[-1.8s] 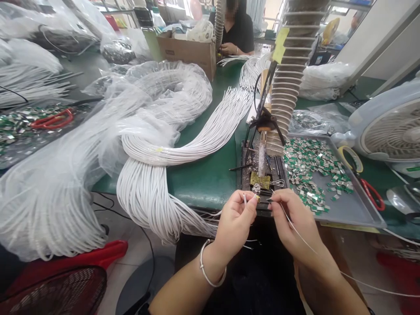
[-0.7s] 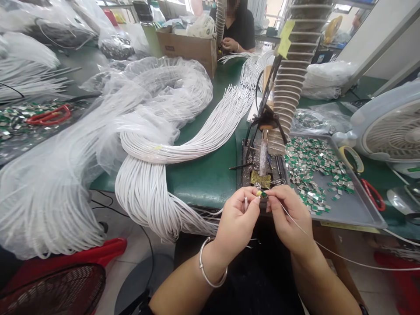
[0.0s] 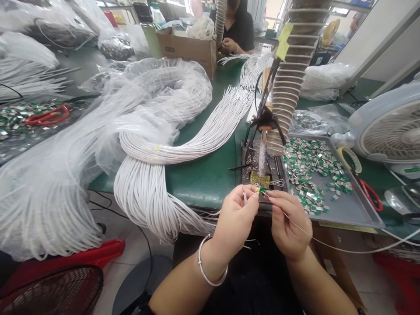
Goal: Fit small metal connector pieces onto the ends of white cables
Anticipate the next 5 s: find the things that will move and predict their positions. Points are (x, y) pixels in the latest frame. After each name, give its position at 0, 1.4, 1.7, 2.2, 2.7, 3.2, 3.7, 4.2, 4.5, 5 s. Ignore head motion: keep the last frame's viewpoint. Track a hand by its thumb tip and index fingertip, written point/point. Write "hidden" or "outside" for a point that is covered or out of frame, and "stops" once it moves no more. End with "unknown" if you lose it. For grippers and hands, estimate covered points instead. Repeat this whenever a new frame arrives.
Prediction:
thin solder wire: (338, 251) (342, 251) (336, 259) (337, 261) (341, 238) (341, 237) (342, 236) (343, 245) (346, 262) (363, 236)
single white cable: (245, 198) (244, 196) (242, 202) (241, 203) (241, 198) (240, 194) (240, 193) (239, 201) (246, 225) (242, 224)
small green and metal connector: (262, 191) (262, 190) (262, 196) (260, 194) (259, 187) (259, 183) (258, 182) (257, 189) hidden hidden
left hand: (260, 193)/(255, 201) (259, 192)/(254, 201) (259, 197)/(256, 204) (261, 199)/(258, 206) (262, 196)/(258, 201) (261, 192)/(256, 196) (261, 190)/(256, 195) (257, 196)/(255, 203) (255, 215)/(263, 220) (249, 213)/(257, 213)
right hand: (274, 207)/(267, 201) (274, 206)/(268, 198) (272, 202)/(264, 196) (271, 204)/(263, 194) (273, 202)/(265, 196) (270, 199)/(264, 194) (269, 198)/(263, 193) (270, 207)/(262, 200) (282, 219)/(274, 210) (297, 191)/(288, 187)

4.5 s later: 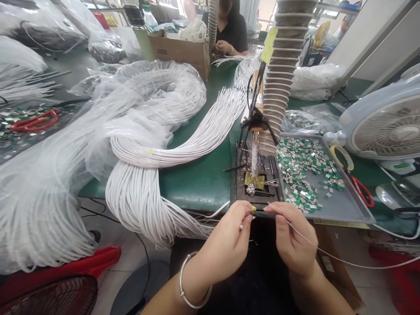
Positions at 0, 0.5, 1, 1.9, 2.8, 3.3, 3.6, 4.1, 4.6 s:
thin solder wire: (338, 259) (355, 232) (358, 237) (329, 260) (329, 259) (321, 275) (334, 264) (334, 255) (332, 254)
single white cable: (241, 227) (238, 226) (244, 208) (246, 204) (247, 203) (246, 200) (246, 198) (247, 194) (247, 194)
small green and metal connector: hidden hidden (292, 184) (263, 200) (259, 199) (258, 198) (257, 193) (257, 188) (258, 188)
left hand: (250, 216)/(258, 221) (244, 215)/(252, 214) (255, 209)/(252, 212) (250, 199)/(254, 206) (260, 202)/(254, 209) (254, 198)/(250, 206) (253, 196)/(250, 204) (255, 191)/(251, 199) (255, 190)/(251, 199)
right hand: (276, 219)/(268, 210) (291, 191)/(283, 187) (295, 186)/(289, 185) (269, 203)/(264, 200) (264, 204)/(262, 204) (277, 212)/(271, 197) (272, 211)/(269, 201) (267, 203)/(258, 197) (265, 202)/(258, 197)

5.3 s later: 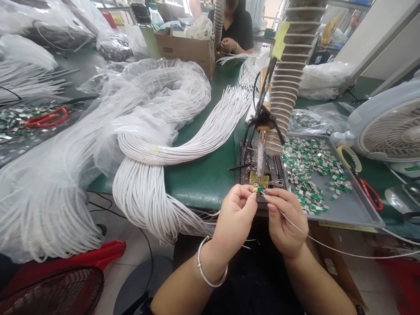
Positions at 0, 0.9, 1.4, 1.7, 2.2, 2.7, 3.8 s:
thin solder wire: (341, 253) (342, 252) (343, 252) (340, 251) (338, 261) (342, 237) (341, 240)
single white cable: (250, 195) (252, 192) (250, 195) (249, 201) (248, 205) (246, 201) (245, 200)
right hand: (270, 205)/(262, 198) (269, 201)/(262, 195) (274, 204)/(266, 195) (270, 198)/(264, 196) (271, 203)/(266, 190) (272, 203)/(265, 197) (269, 203)/(262, 198)

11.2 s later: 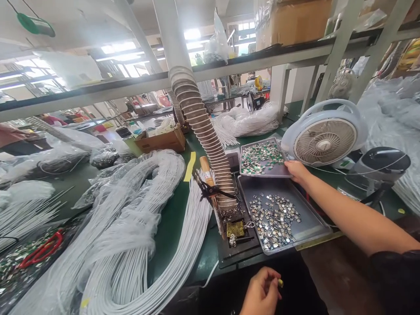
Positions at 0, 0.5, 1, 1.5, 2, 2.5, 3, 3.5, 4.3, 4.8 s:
thin solder wire: hidden (350, 177) (341, 221) (336, 206) (314, 222) (338, 250) outside (280, 251) (293, 288) (288, 285)
bunch of white cables: (187, 245) (187, 245) (187, 245) (187, 245) (188, 248) (186, 247) (193, 279) outside outside outside
left hand: (283, 278)/(281, 282) (280, 286)/(284, 287) (253, 291)/(258, 286) (198, 267)/(196, 255) (198, 248)/(199, 243) (198, 238)/(195, 233) (198, 276)/(201, 269) outside outside (193, 297)/(202, 303)

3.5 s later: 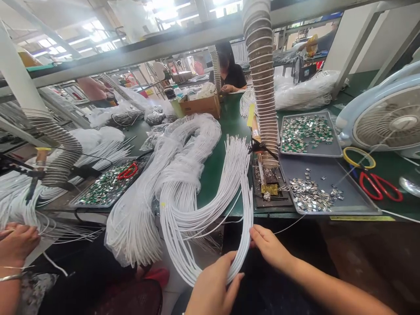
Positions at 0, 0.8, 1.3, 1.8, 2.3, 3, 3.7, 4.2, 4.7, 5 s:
thin solder wire: (312, 210) (321, 237) (314, 235) (318, 227) (361, 232) (363, 178) (381, 204) (373, 204) (361, 210) (354, 228)
bunch of white cables: (244, 245) (220, 239) (219, 222) (219, 221) (223, 214) (229, 203) (238, 201) (244, 200) stops
small silver metal connector: hidden hidden hidden hidden hidden hidden hidden hidden (303, 184) (295, 194)
left hand: (238, 273)/(242, 258) (241, 247)/(250, 242) (233, 217)/(238, 224) (234, 218)/(239, 225) (238, 211)/(238, 218) (241, 203)/(239, 210) (249, 208)/(249, 209) (257, 208)/(257, 203) (258, 204)/(256, 208) (262, 203)/(261, 207)
right hand: (248, 227)/(243, 238) (243, 262)/(234, 261) (244, 213)/(242, 214) (248, 207)/(244, 210) (295, 201)/(294, 200) (281, 164)/(277, 163) (311, 184)/(307, 185) (304, 186)/(301, 188) (306, 186)/(304, 188) (299, 196)/(295, 196)

